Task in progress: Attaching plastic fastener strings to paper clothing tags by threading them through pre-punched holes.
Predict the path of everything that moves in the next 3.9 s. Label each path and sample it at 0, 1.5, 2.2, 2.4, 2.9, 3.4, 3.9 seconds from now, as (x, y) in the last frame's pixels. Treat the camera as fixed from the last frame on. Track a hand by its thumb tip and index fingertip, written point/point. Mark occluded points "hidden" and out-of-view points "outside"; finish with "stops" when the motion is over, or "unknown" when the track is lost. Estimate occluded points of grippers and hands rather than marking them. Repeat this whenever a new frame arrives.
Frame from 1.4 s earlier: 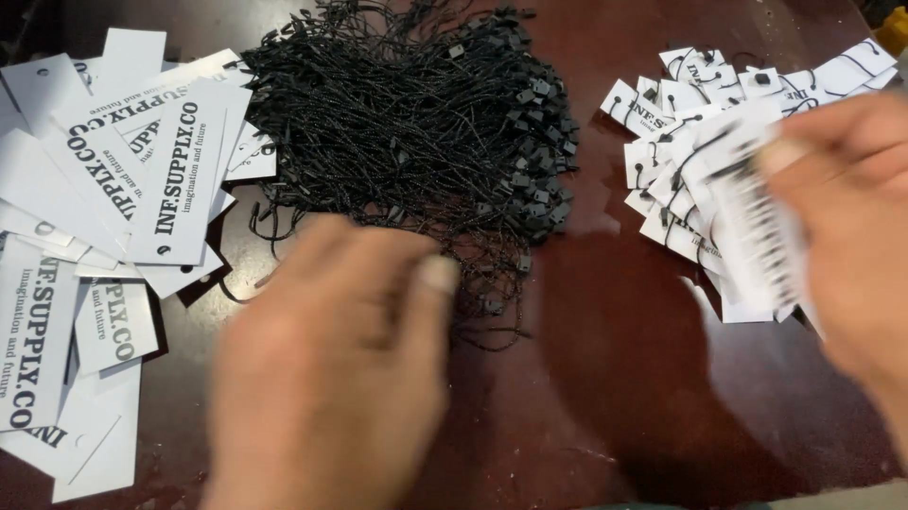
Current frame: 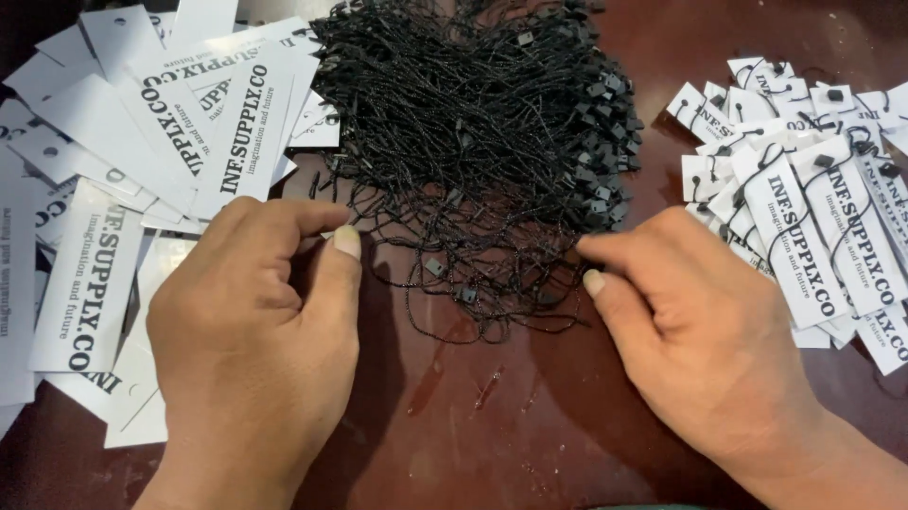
black plastic fastener string: hidden (644, 231) (653, 231) (656, 231) (661, 330) (623, 300) (592, 319)
left hand: (339, 238)/(348, 224) (608, 233)/(608, 216) (720, 245)/(639, 232) (589, 222)/(573, 250) (602, 298)/(614, 270) (621, 289)/(606, 285) (566, 308)/(565, 283)
right hand: (598, 269)/(581, 246) (661, 211)/(663, 177) (649, 233)/(614, 179) (672, 222)/(636, 203) (686, 270)/(645, 245) (641, 292)/(612, 272) (590, 325)/(597, 334)

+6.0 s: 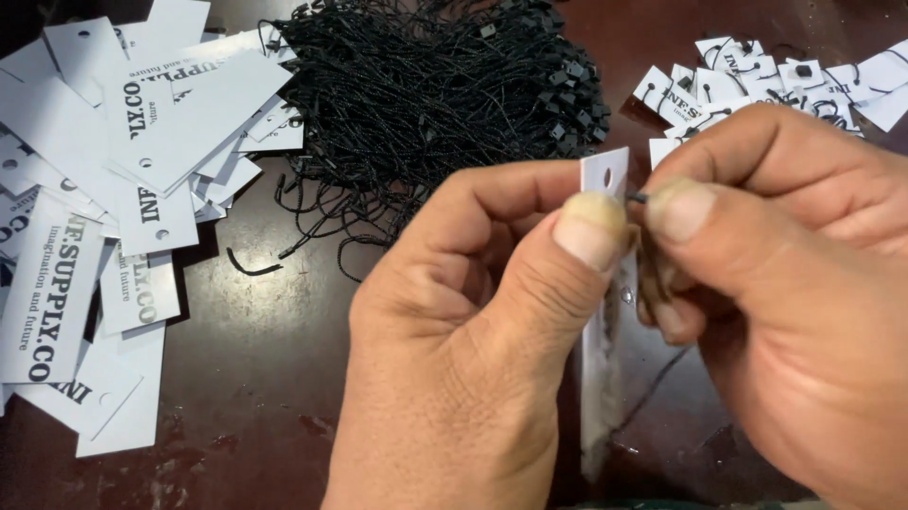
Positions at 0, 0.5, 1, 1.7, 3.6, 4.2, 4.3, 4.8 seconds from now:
white paper clothing tag: (604, 305) (595, 338) (589, 310) (609, 275) (608, 304) (616, 349) (619, 349) (609, 298)
black plastic fastener string: hidden hidden (617, 356) (635, 337) (644, 375) (651, 417) (663, 397) (608, 298)
left hand: (597, 230)/(608, 193) (617, 247)/(614, 191) (606, 247)/(616, 222) (591, 219)/(565, 231) (597, 233)/(569, 241) (591, 248)/(562, 257) (591, 250)/(562, 258) (507, 237)/(479, 225)

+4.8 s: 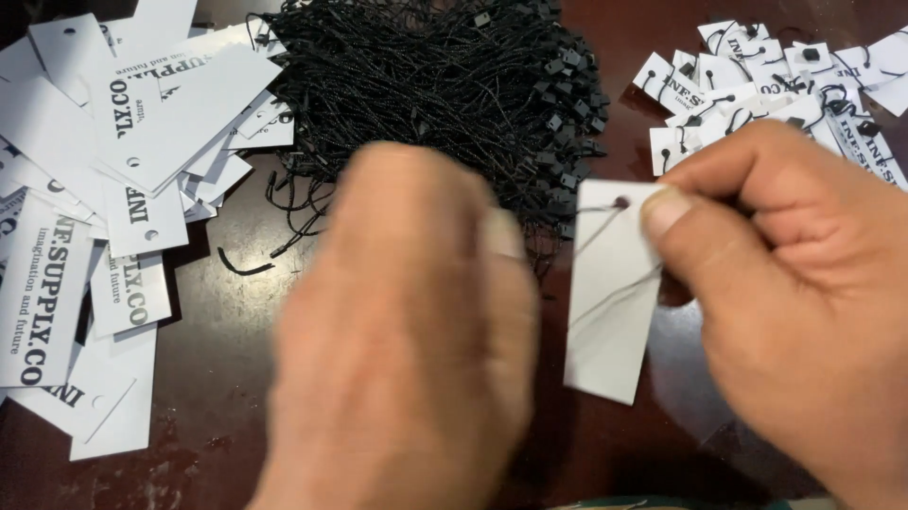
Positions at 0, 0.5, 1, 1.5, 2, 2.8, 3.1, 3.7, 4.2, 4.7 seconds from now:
white paper clothing tag: (614, 290) (657, 280) (647, 248) (673, 295) (670, 279) (621, 274) (662, 197) (622, 274) (646, 306) (632, 273)
black plastic fastener string: (613, 290) (420, 188) (575, 245) (634, 188) (627, 208) (600, 218) (661, 152) (629, 225) (631, 228) (630, 203)
left hand: (507, 228)/(479, 216) (294, 196)/(284, 191) (547, 291)/(530, 334) (554, 242)/(546, 291) (608, 247)/(594, 251) (595, 246)/(583, 272) (581, 244)/(584, 261) (581, 250)/(575, 261) (595, 255)/(594, 272) (613, 253)/(592, 254)
right hand: (665, 191)/(656, 211) (677, 170)/(660, 176) (592, 275)/(637, 161) (652, 200)/(623, 200) (664, 190)/(629, 174) (623, 221)/(598, 194) (677, 218)/(644, 186) (675, 186)/(654, 247) (644, 204)/(643, 205) (660, 222)/(656, 214)

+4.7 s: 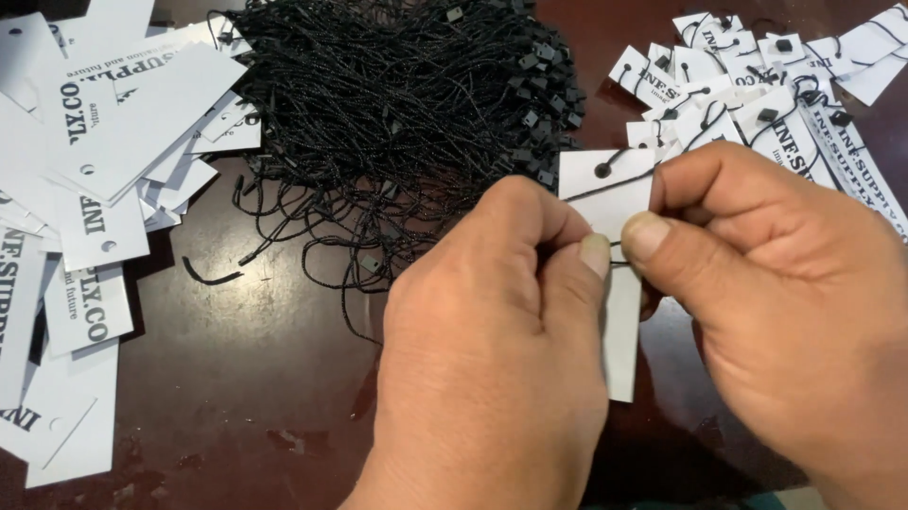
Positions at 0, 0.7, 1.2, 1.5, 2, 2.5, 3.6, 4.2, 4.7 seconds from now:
white paper clothing tag: (613, 269) (790, 132) (795, 180) stops
black plastic fastener string: (610, 198) (706, 187) (785, 178) stops
black plastic fastener string: hidden hidden hidden hidden hidden hidden (554, 219) (603, 194) hidden
left hand: (591, 250)/(570, 252) (347, 248)/(351, 256) (367, 261)/(367, 265) (377, 267)/(378, 270) (374, 269)/(378, 260) (373, 268)/(375, 268) (400, 259)/(403, 259) (557, 229)/(560, 223) (679, 193)/(635, 210)
right hand: (639, 217)/(635, 209) (746, 114)/(750, 68) (503, 286)/(473, 257) (504, 273)/(502, 259) (536, 229)/(521, 206) (539, 236)/(535, 232) (583, 221)/(557, 206) (675, 153)/(657, 142) (681, 165)/(585, 159)

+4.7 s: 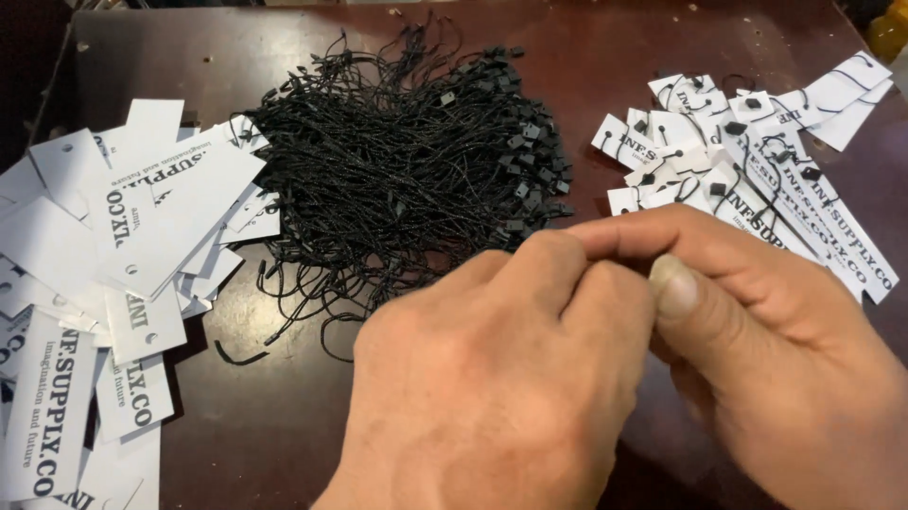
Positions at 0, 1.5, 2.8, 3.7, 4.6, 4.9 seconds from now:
white paper clothing tag: (182, 215) (182, 215) (89, 158) (570, 369) (602, 414) (592, 408)
black plastic fastener string: hidden (504, 333) (505, 355) (559, 290) hidden hidden
left hand: (639, 303)/(605, 311) (509, 190)/(453, 198) (7, 235)/(45, 252) (576, 316)/(524, 263) (552, 330)/(566, 320) (543, 325)/(529, 337)
right hand: (642, 268)/(564, 250) (538, 334)/(522, 334) (522, 356)/(528, 370) (566, 295)/(577, 342) (561, 314)/(557, 341) (566, 306)/(558, 341)

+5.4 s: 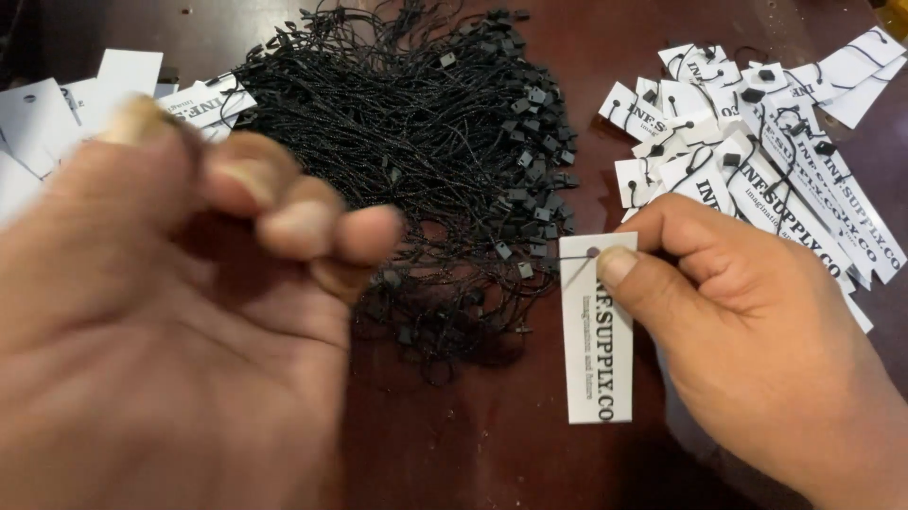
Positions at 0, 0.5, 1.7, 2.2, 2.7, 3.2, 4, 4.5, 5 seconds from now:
white paper clothing tag: (599, 329) (700, 339) (598, 322) (627, 351) (620, 353) (613, 373) (725, 286) (785, 240) (785, 240)
black plastic fastener string: (411, 234) (608, 284) (572, 277) (573, 267) (585, 289) (573, 288) (699, 222) (767, 187) (767, 187)
left hand: (204, 146)/(207, 164) (576, 315)/(546, 319) (562, 303)/(556, 330) (573, 303)/(573, 314) (575, 317)/(568, 324) (574, 315)/(561, 320) (227, 276)/(212, 260) (233, 296)/(225, 271) (243, 293)/(233, 272)
right hand: (617, 254)/(629, 303) (672, 217)/(635, 221) (610, 258)/(574, 213) (614, 295)/(563, 271) (604, 299)/(558, 307) (603, 296)/(558, 306) unknown

